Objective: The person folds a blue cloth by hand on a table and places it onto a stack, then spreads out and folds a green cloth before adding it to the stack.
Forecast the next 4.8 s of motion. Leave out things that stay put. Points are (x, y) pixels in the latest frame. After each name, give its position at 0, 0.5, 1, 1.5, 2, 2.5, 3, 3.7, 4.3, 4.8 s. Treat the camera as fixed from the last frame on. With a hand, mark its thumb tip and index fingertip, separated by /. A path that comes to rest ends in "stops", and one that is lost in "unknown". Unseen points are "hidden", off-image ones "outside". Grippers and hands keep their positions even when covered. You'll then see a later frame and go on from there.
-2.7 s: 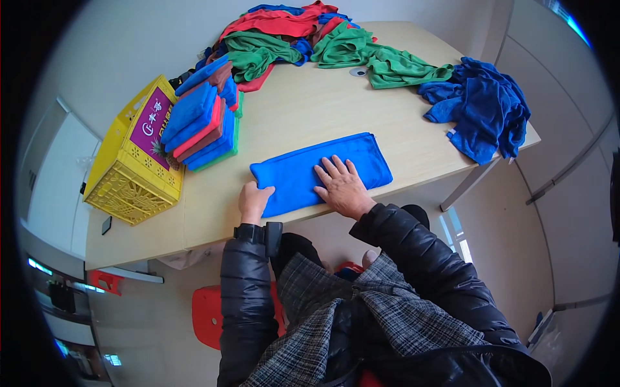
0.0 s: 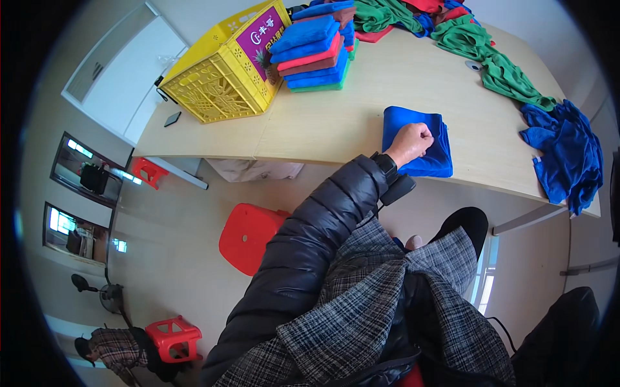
left hand: (432, 139)/(429, 143) (432, 139)/(429, 143) (417, 126)/(417, 130) (400, 171)/(403, 143) (406, 135)/(403, 119) (395, 132)/(387, 112) (387, 164)/(393, 143) (381, 164)/(392, 148) (401, 137)/(397, 117) (400, 143)/(393, 124)

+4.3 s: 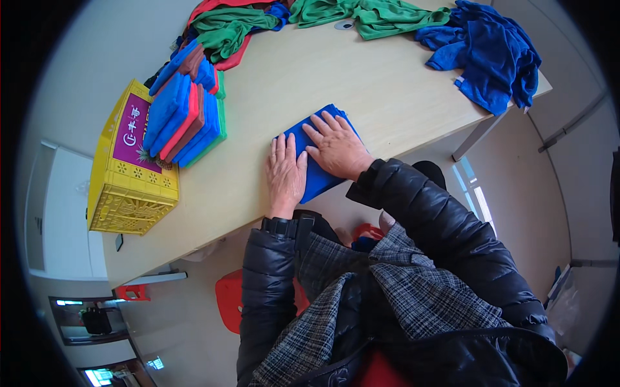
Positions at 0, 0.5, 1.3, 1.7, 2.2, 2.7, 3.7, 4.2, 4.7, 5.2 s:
left hand: (303, 153)/(289, 134) (305, 162)/(288, 145) (306, 172)/(289, 153) (298, 160)/(284, 143) (304, 152)/(287, 136) (304, 155)/(287, 139) (303, 156)/(286, 139) (299, 149)/(282, 129) (292, 168)/(276, 158) (316, 137)/(302, 119)
right hand: (309, 147)/(307, 125) (333, 134)/(333, 111) (347, 147)/(346, 123) (315, 145)/(307, 122) (317, 142)/(315, 120) (308, 158)/(303, 135) (304, 152)/(301, 128) (341, 178)/(344, 164) (324, 140)/(327, 122) (318, 148)/(315, 126)

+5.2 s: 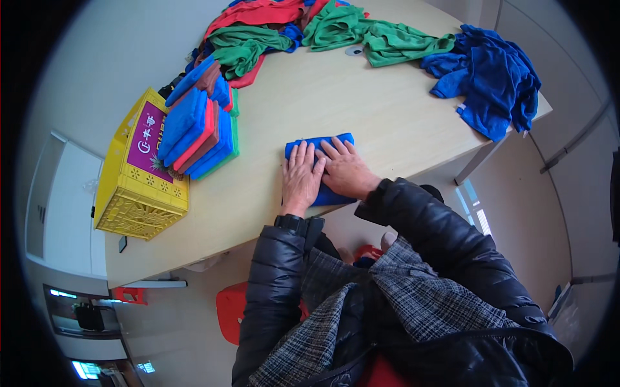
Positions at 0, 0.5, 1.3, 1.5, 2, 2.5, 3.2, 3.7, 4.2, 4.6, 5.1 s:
right hand: (323, 172)/(320, 151) outside outside outside outside (363, 181)/(336, 157) (321, 161)/(325, 138) (315, 166)/(314, 142) (314, 173)/(315, 148) (318, 166)/(324, 141) (338, 162)/(346, 137)

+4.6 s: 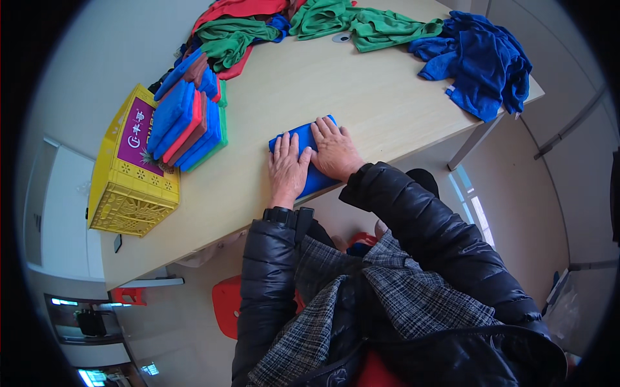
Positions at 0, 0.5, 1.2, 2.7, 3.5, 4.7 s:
blue cloth: (309, 157) (309, 155) (309, 156) (304, 156) (298, 160) (302, 170)
left hand: (307, 149)/(292, 134) (289, 165)/(273, 152) (306, 151)/(293, 135) (294, 171)/(277, 155) (298, 161)/(280, 150) (300, 183)/(279, 171)
right hand: (309, 149)/(316, 124) (330, 144)/(337, 120) (306, 152)/(309, 127) (293, 159)/(288, 139) (308, 139)/(302, 117) (325, 144)/(322, 128)

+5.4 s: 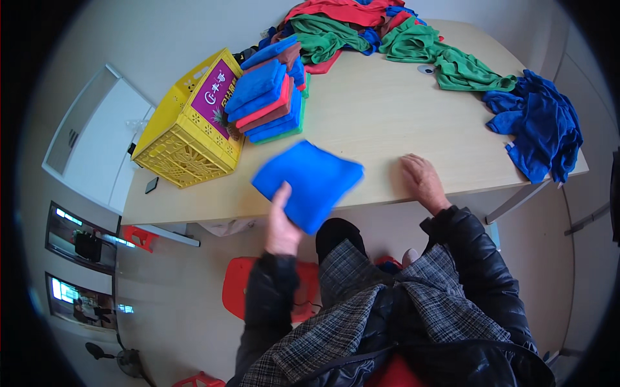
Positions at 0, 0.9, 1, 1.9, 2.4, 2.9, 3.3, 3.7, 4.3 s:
blue cloth: (307, 184) (219, 87) (262, 89) (248, 84) stops
green cloth: (467, 72) (467, 72) (467, 72) (469, 68) (470, 60) (401, 136) (386, 156) (376, 159) (350, 166)
left hand: (284, 182)/(295, 175) (233, 91)/(242, 88) (258, 96)/(265, 95) (363, 180)/(360, 181) (365, 181)/(361, 182) (359, 199)/(349, 180) (315, 209)/(314, 203) (280, 213)/(279, 210) (280, 234)/(280, 232)
right hand: (402, 175)/(403, 160) (398, 175)/(400, 164) (405, 175)/(408, 165) (477, 91)/(473, 86) (439, 73)/(437, 73) (359, 198)/(360, 193) (388, 201)/(387, 196) (417, 181)/(417, 179) (401, 107)/(405, 114)

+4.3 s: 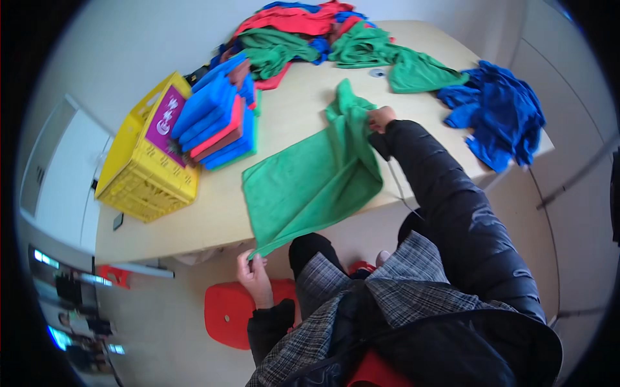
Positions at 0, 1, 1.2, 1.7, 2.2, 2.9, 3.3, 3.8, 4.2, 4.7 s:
green cloth: (317, 179) (316, 180) (327, 166) (331, 140) (357, 177) (357, 192) (331, 196) (303, 210) (313, 192) (340, 201)
left hand: (254, 255)/(254, 252) (275, 240)/(271, 239) (267, 227)/(263, 227) (218, 190)/(216, 185) (250, 239)/(251, 234) (334, 182)/(331, 178) (331, 184)/(330, 181) (372, 222)/(369, 220) (352, 226)/(352, 225) (301, 247)/(297, 245)
right hand: (364, 111)/(369, 118) (380, 105)/(385, 106) (403, 84)/(405, 90) (477, 79)/(473, 80) (480, 141)/(480, 135) (350, 183)/(333, 164) (345, 195)/(329, 169) (355, 153)/(343, 149) (364, 110)/(352, 105) (429, 81)/(421, 68)

